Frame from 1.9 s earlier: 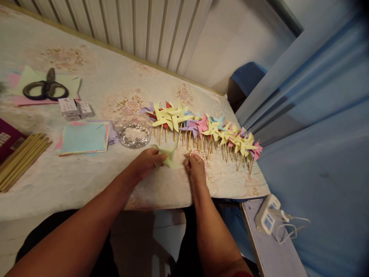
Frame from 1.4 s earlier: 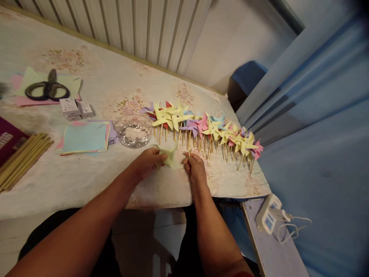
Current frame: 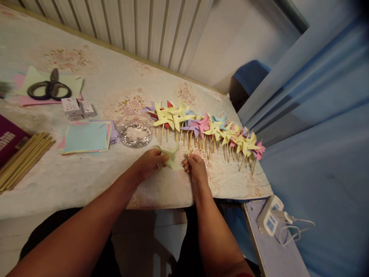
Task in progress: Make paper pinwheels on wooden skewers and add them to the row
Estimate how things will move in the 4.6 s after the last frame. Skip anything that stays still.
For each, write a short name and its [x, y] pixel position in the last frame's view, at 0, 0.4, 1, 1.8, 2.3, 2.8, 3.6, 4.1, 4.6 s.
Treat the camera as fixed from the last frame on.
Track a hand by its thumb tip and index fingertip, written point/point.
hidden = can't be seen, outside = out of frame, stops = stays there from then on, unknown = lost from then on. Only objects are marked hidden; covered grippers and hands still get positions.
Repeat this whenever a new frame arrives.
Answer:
pale green paper pinwheel: [171, 158] [171, 158] [171, 161] [162, 160] stops
wooden skewer: [188, 157] [187, 157] [178, 160] hidden hidden hidden hidden hidden hidden
left hand: [172, 157]/[170, 158] [172, 158]/[171, 158] [171, 159]/[171, 157] [165, 159]/[159, 160] stops
right hand: [187, 157]/[186, 158] [186, 157]/[185, 156] [177, 163]/[176, 157] [168, 165]/[170, 161] [166, 165]/[168, 163] stops

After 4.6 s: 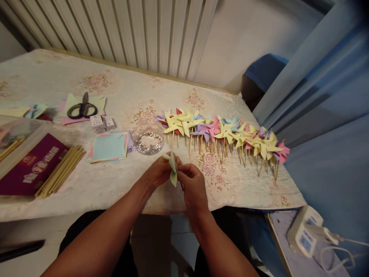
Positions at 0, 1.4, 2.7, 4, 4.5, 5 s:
pale green paper pinwheel: [172, 166] [178, 159] [176, 158] [175, 159] [177, 158] [179, 156]
left hand: [177, 166]/[172, 165] [178, 161]/[178, 157] [176, 158]/[175, 158] [177, 158]/[175, 158] [177, 157]/[175, 158] [171, 149]/[173, 157]

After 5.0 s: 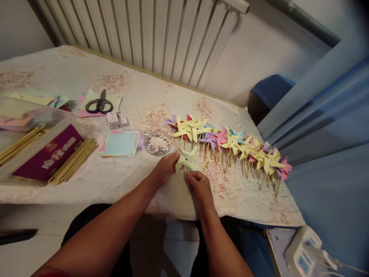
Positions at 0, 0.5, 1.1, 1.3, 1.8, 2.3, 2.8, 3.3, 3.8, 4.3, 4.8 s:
pale green paper pinwheel: [187, 159] [189, 159] [189, 158] [190, 158] [192, 157] stops
left hand: [181, 152]/[182, 160] [183, 158]/[180, 161] [185, 160]/[182, 165] [186, 161]/[184, 166] [188, 162]/[185, 166] [190, 167]/[185, 169] [184, 164]/[180, 161] [180, 156]/[177, 157] [180, 158]/[177, 161] [180, 158]/[178, 158] [180, 157]/[178, 157]

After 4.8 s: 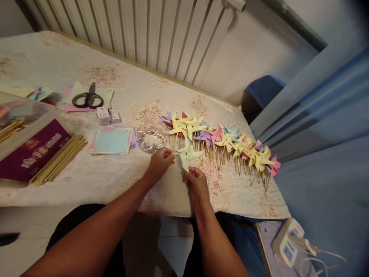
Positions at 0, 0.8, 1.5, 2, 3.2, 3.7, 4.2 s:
left hand: [175, 155]/[172, 155] [175, 155]/[172, 156] [173, 155]/[172, 157] [173, 155]/[172, 158] [175, 154]/[174, 158] [179, 160]/[177, 163] [182, 161]/[179, 165]

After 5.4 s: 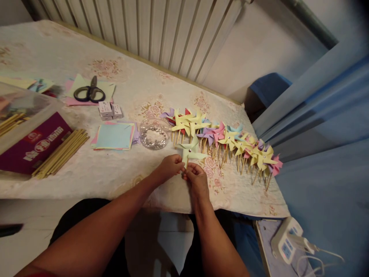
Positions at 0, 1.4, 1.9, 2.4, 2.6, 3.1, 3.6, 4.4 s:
pale green paper pinwheel: [190, 152] [191, 162] [197, 183] [213, 203] [214, 207] [212, 203] [219, 185] [221, 176]
left hand: [184, 165]/[181, 166] [186, 183]/[185, 182] [193, 215]/[188, 208] [213, 251]/[202, 236] [215, 255]/[204, 241] [215, 248]/[205, 232] [185, 196]/[182, 200] [163, 170]/[158, 172]
right hand: [184, 169]/[186, 165] [186, 183]/[189, 176] [189, 212]/[191, 198] [202, 239]/[201, 219] [205, 244]/[204, 226] [206, 243]/[207, 226] [217, 215]/[217, 208] [235, 194]/[229, 191]

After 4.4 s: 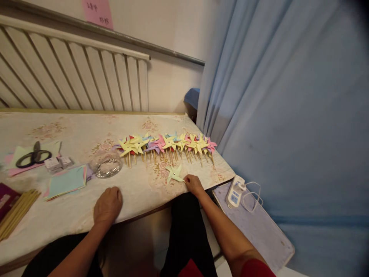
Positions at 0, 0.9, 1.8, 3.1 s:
pale green paper pinwheel: [174, 174] [173, 173] [173, 172] [212, 159]
wooden skewer: [183, 179] [183, 179] [182, 180] [214, 169]
right hand: [188, 182]/[184, 182] [187, 181]/[185, 181] [186, 181]/[185, 182] [215, 173]/[213, 173]

